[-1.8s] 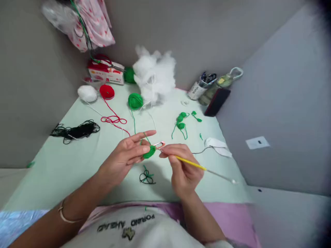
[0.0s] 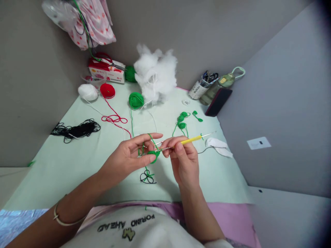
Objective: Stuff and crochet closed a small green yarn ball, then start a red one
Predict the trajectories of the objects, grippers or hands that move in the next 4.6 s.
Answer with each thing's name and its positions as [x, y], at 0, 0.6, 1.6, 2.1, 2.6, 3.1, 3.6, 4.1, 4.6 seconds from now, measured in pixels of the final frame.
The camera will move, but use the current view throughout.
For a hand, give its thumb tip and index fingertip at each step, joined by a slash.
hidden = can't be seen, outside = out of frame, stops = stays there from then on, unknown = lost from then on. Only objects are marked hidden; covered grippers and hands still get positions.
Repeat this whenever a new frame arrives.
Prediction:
small green crocheted ball: [154, 156] [154, 150] [152, 150] [157, 160] [164, 192] [149, 189] [151, 137] [179, 119] [174, 120]
yellow-handled crochet hook: [189, 141] [176, 186] [198, 148] [179, 157] [199, 142] [237, 119] [160, 139] stops
left hand: [157, 154]/[162, 137] [156, 152]/[157, 130] [154, 144]/[160, 138] [161, 153]/[150, 152] [172, 186]/[162, 180] [156, 183]/[152, 178] [156, 132]/[152, 135] [161, 171]/[176, 159] [171, 120]/[172, 121]
right hand: [177, 142]/[169, 147] [161, 159]/[151, 157] [177, 145]/[170, 145] [163, 147]/[157, 145] [187, 135]/[181, 133] [229, 111]/[218, 113] [165, 138]/[159, 130] [178, 123]/[176, 117] [175, 125]/[170, 118]

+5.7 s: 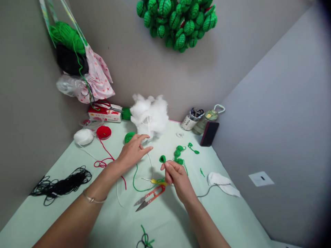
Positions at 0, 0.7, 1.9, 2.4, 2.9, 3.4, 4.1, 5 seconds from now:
small green crocheted ball: [162, 159] [170, 161] [154, 170] [154, 170] [154, 170] [154, 170] [154, 170] [149, 175]
tuft of white stuffing: hidden hidden [148, 124] [172, 142] [168, 166] [177, 172] [136, 163] [139, 174]
white yarn strand: [148, 134] [94, 130] [98, 140] stops
left hand: [152, 148]/[151, 140] [102, 132]/[95, 124] [148, 110]/[143, 113] [153, 103]/[146, 89] [160, 155]/[164, 157] [174, 133]/[170, 108] [143, 172]/[146, 159] [152, 174]/[148, 175]
right hand: [165, 162]/[162, 172] [174, 161]/[169, 170] [142, 116]/[141, 114] [169, 136]/[166, 135] [163, 158]/[159, 157] [173, 168]/[168, 168] [159, 172]/[156, 172] [167, 167]/[166, 171]

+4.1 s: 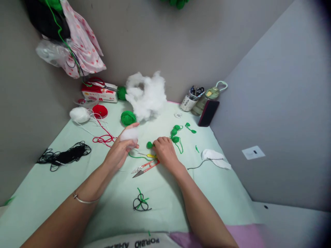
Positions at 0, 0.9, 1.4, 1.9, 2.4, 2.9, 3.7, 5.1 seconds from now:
tuft of white stuffing: [130, 135] [134, 146] [133, 146] [151, 155] [148, 158] [148, 161] [145, 157] [145, 158]
left hand: [137, 144]/[140, 132] [146, 146]/[143, 148] [132, 133]/[139, 137] [149, 150]/[146, 143] [148, 152]/[145, 148] [146, 155]/[146, 151] [143, 150]/[141, 145] [148, 152]/[143, 151]
right hand: [155, 146]/[152, 147] [159, 138]/[160, 143] [146, 147]/[151, 158] [151, 151]/[155, 154] [155, 159]/[151, 158] [155, 160]/[151, 162] [147, 153]/[152, 157] [149, 155]/[151, 156]

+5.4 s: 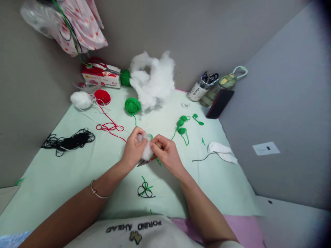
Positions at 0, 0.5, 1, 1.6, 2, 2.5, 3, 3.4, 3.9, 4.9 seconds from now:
left hand: [148, 140]/[144, 136] [154, 138]/[148, 138] [149, 136]/[144, 135] [151, 137]/[145, 135] [156, 140]/[150, 138] [154, 139]/[149, 138] [151, 141]/[143, 139] [155, 139]/[149, 140] [152, 140]/[146, 140] [155, 141]/[150, 140]
right hand: [151, 145]/[154, 149] [155, 141]/[159, 147] [154, 141]/[155, 144] [153, 145]/[155, 145] [157, 142]/[162, 147] [156, 142]/[161, 147] [150, 147]/[155, 150] [156, 141]/[162, 147] [150, 144]/[155, 148] [156, 139]/[161, 146]

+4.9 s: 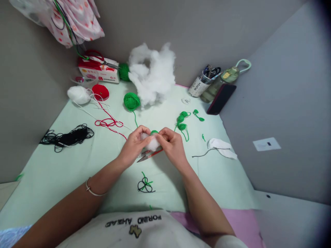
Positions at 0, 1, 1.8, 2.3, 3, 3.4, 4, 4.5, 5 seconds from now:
small green crocheted ball: [154, 133] [151, 135] [150, 133] [154, 133] [147, 133] [149, 131] [151, 134] [154, 131] [147, 135]
left hand: [155, 137]/[150, 136] [153, 137]/[146, 137] [152, 136]/[146, 134] [155, 135]/[149, 135] [151, 135]/[143, 136] [150, 132]/[143, 134] [154, 137]/[145, 136] [150, 131]/[149, 135] [151, 138]/[142, 137]
right hand: [156, 134]/[161, 141] [154, 139]/[156, 143] [158, 137]/[158, 133] [155, 139]/[159, 143] [152, 139]/[152, 145] [153, 139]/[154, 136] [154, 137]/[155, 145] [156, 134]/[160, 141] [150, 140]/[152, 147]

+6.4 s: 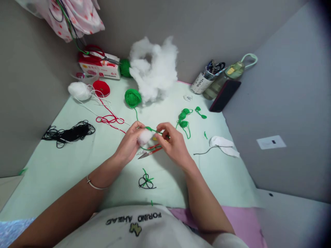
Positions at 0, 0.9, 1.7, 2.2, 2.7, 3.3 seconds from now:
small green crocheted ball: [149, 129] [149, 132] [153, 130] [148, 133] [159, 129] [151, 137]
tuft of white stuffing: [145, 137] [145, 142] [149, 140] [147, 142] [154, 133] [147, 134]
left hand: [149, 131]/[144, 130] [150, 132]/[145, 131] [152, 129]/[148, 131] [150, 135]/[143, 131] [153, 132]/[153, 128] [152, 134]/[145, 130]
right hand: [155, 135]/[156, 132] [150, 139]/[149, 145] [155, 134]/[157, 139] [153, 139]/[153, 146] [160, 130]/[165, 138] [150, 142]/[154, 144]

